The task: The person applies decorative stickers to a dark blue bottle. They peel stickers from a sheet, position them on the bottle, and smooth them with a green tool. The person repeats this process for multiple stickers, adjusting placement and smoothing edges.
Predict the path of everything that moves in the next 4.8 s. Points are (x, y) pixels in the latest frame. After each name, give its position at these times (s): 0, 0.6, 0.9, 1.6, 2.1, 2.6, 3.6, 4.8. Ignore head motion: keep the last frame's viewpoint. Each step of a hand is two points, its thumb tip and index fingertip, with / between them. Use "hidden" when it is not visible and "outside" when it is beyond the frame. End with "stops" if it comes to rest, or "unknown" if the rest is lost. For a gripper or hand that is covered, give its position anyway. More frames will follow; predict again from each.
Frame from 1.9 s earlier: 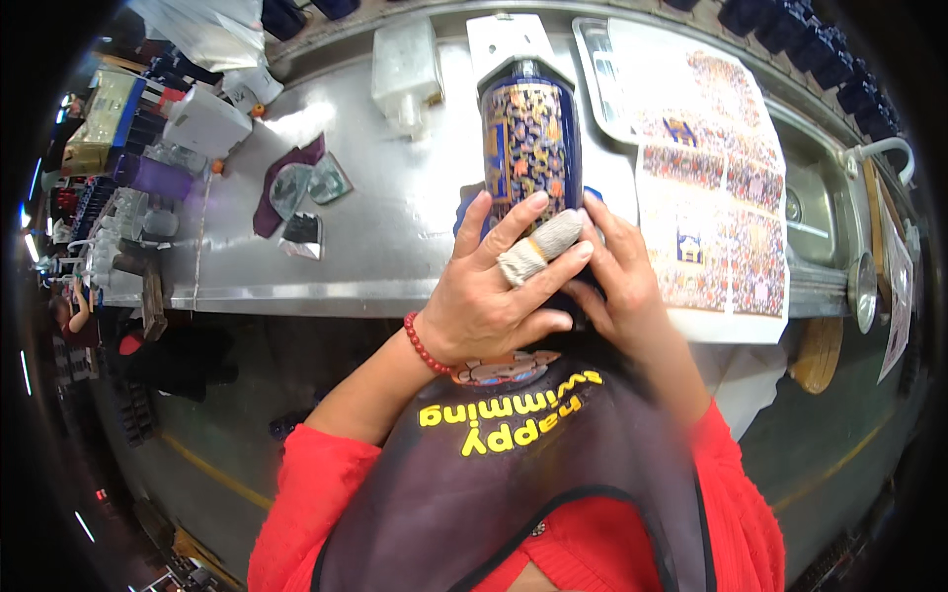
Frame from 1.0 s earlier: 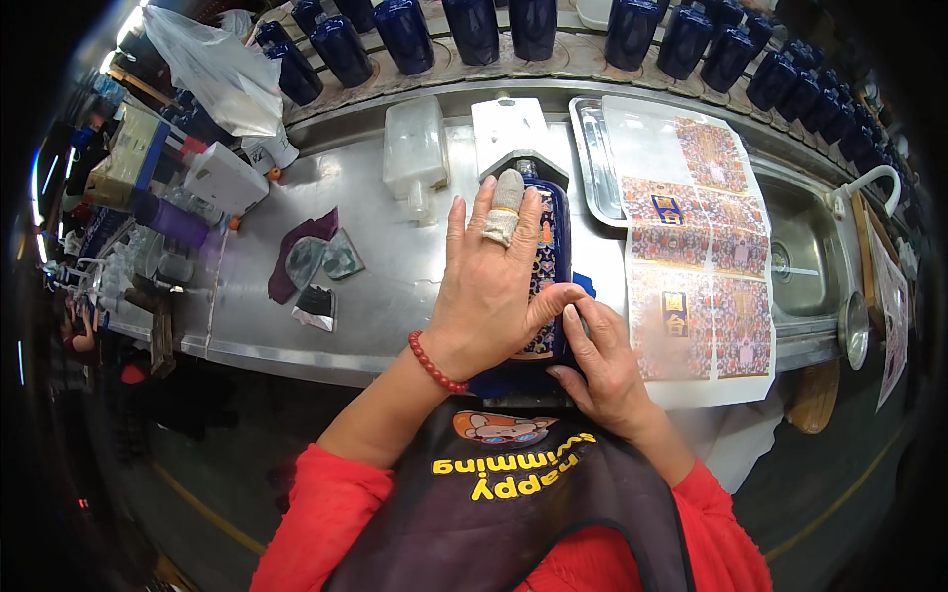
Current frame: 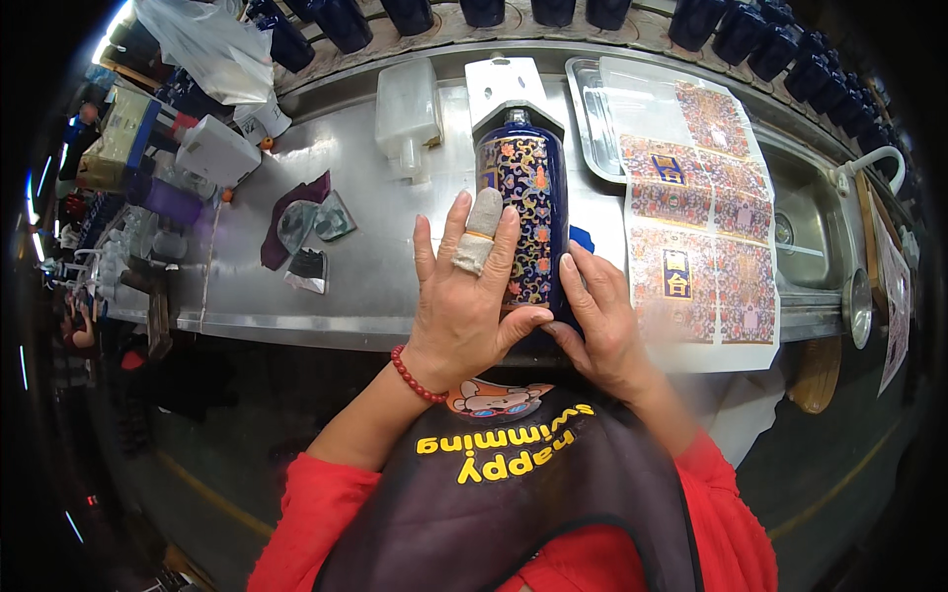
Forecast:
green scraper: hidden hidden hidden (575, 250) (597, 258) (604, 263) (604, 266) (571, 233)
left hand: (562, 318)/(522, 210) (552, 351)/(526, 259) (573, 366)/(566, 288) (526, 313)/(480, 231) (527, 314)/(477, 231) (527, 310)/(481, 231) (526, 311)/(479, 230) (527, 313)/(477, 221)
right hand: (558, 320)/(564, 257) (558, 323)/(564, 257) (561, 318)/(565, 256) (575, 232)/(581, 214) (597, 244)/(600, 227) (610, 249)/(615, 230) (610, 254)/(616, 231) (582, 276)/(568, 248)

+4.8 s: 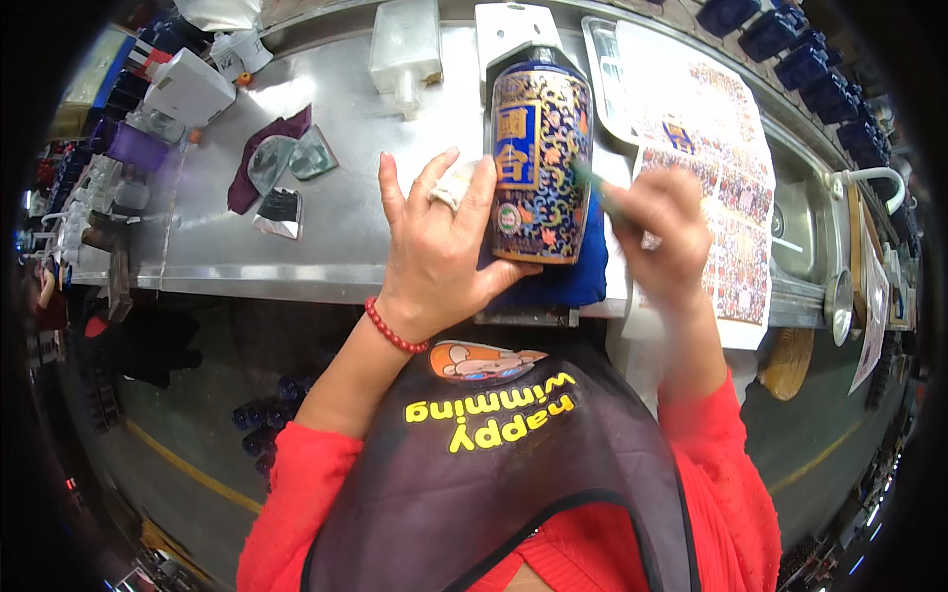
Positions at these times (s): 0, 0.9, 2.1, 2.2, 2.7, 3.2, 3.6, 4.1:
green scraper: (595, 184) (582, 105) (538, 237) (556, 168) (581, 153) (592, 227) (532, 286) (547, 264)
left hand: (529, 267)/(485, 162) (536, 272)/(489, 160) (546, 276)/(497, 150) (544, 277)/(493, 149) (538, 278)/(480, 152) (536, 273)/(477, 147) (535, 266)/(494, 138) (542, 263)/(481, 142)
right hand: (600, 231)/(595, 199) (571, 144)/(558, 117) (578, 209)/(561, 187) (578, 169)/(572, 142) (606, 123)/(606, 105) (598, 213)/(597, 188) (563, 293)/(554, 275) (568, 295)/(565, 268)

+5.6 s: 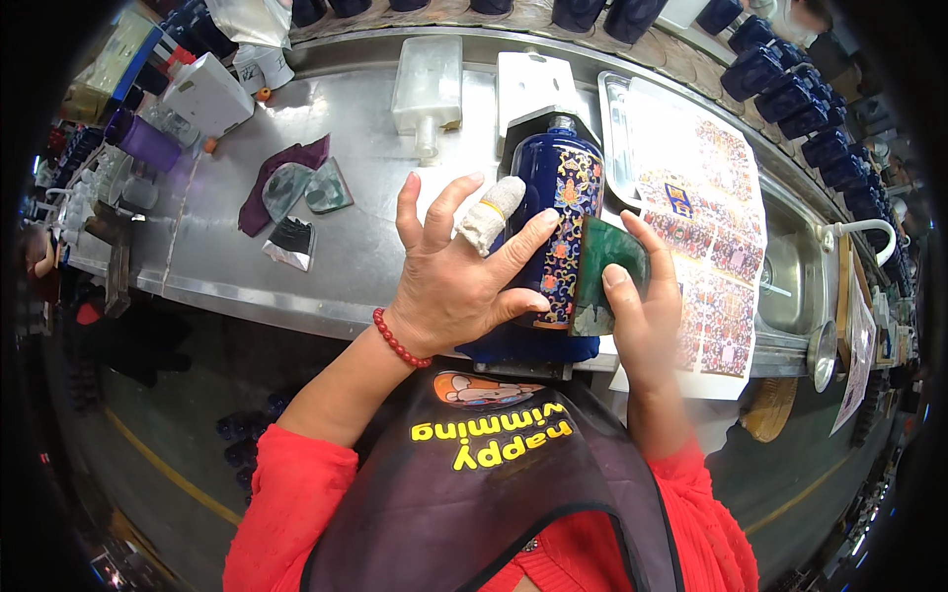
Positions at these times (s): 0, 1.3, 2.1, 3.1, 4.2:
green scraper: (606, 274) (600, 255) (607, 261) (608, 265) hidden
left hand: (556, 309)/(545, 218) (541, 299)/(531, 227) (546, 267)/(544, 217) (542, 209)/(529, 191) (537, 210)/(525, 191)
right hand: (612, 269)/(625, 217) (601, 243)/(612, 193) (611, 260)/(621, 205) (610, 259)/(624, 208) unknown

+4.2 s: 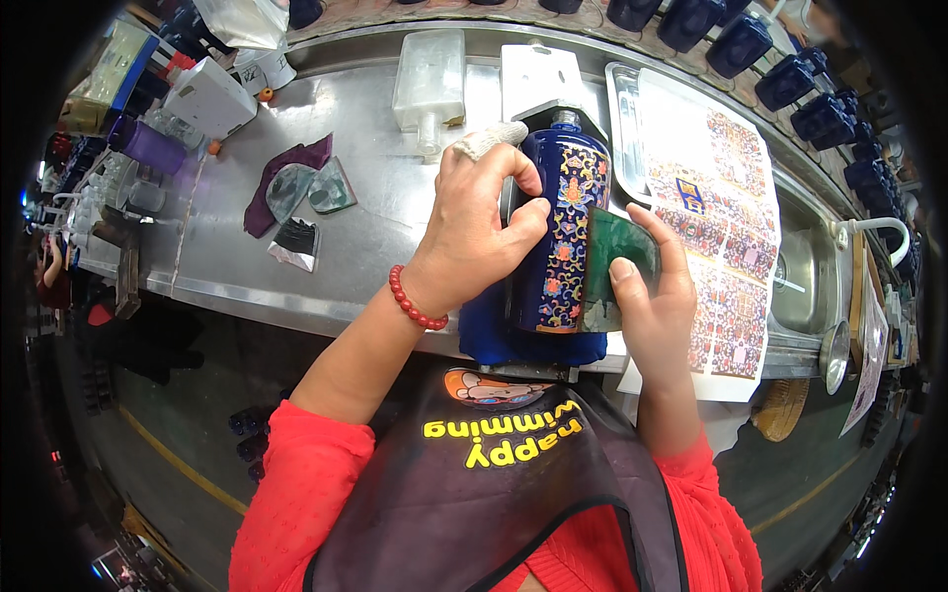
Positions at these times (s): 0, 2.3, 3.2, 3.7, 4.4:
green scraper: hidden (617, 268) (555, 362) (611, 299) (628, 282)
left hand: (540, 209)/(528, 190) (537, 206)/(521, 177) (502, 284)/(480, 224) (563, 372)/(562, 285) (613, 246)/(602, 157)

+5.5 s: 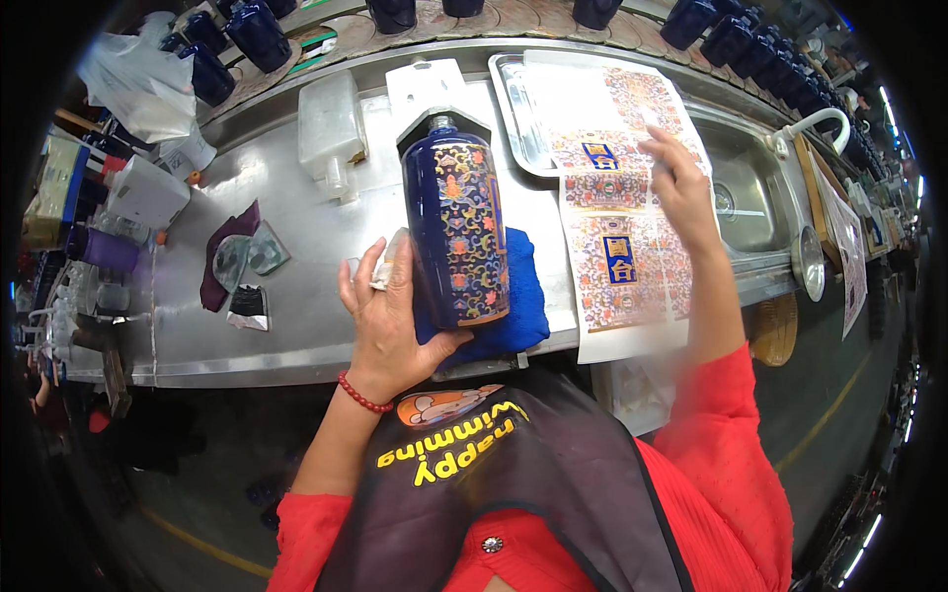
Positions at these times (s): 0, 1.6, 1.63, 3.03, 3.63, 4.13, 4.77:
dark blue decorated bottle: (455, 225) (439, 236) (438, 236) (441, 226) stops
green scraper: hidden hidden hidden (655, 194) (667, 240) (647, 237) (592, 265)
floral patterned sticker: (641, 104) (717, 179) (720, 184) (541, 293) (538, 305) (533, 305) (518, 331)
left hand: (473, 333)/(406, 240) (463, 330)/(387, 247) (463, 329)/(390, 247) (479, 285)/(472, 266) (465, 290)/(453, 268) (460, 286)/(448, 268) (487, 302)/(485, 290)
right hand: (658, 165)/(641, 144) (731, 182)/(739, 192) (731, 189)/(739, 200) (613, 263)/(639, 241) (609, 316)/(642, 285) (597, 315)/(628, 284) (549, 362)/(557, 326)

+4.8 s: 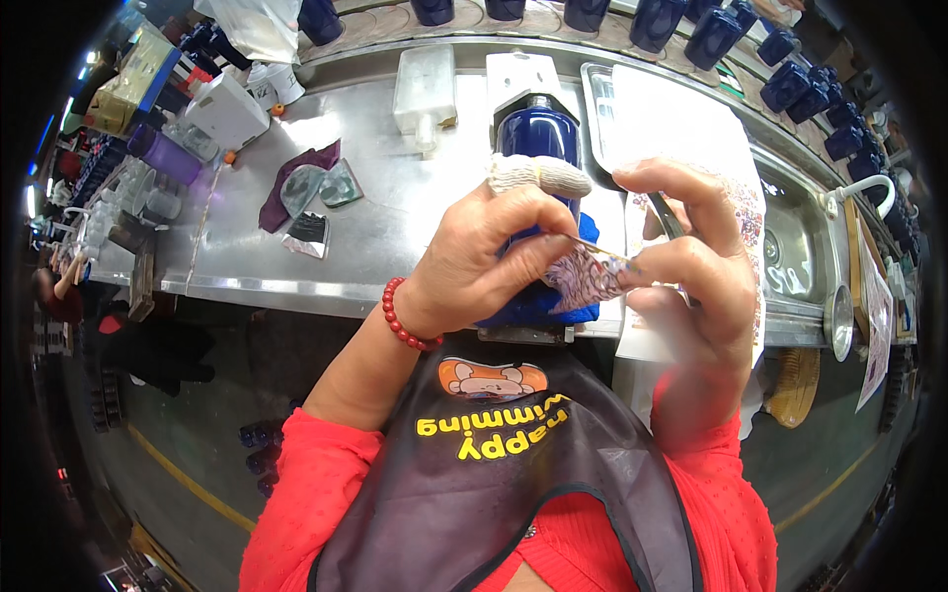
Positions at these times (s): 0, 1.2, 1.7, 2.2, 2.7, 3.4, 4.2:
green scraper: (667, 219) hidden hidden hidden hidden (645, 234) (610, 218)
floral patterned sticker: (590, 275) (494, 219) (528, 221) (531, 221) (554, 228) (575, 252) (529, 235)
left hand: (564, 248)/(565, 237) (478, 201)/(499, 186) (505, 215)/(510, 206) (489, 174)/(502, 166) (537, 174)/(536, 166) (547, 180)/(548, 183) (513, 158)/(536, 160)
right hand: (618, 300)/(629, 271) (554, 235)/(562, 217) (568, 234)/(569, 227) (592, 255)/(597, 219) (559, 283)/(570, 242) (585, 319)/(593, 283) (557, 280)/(552, 244)

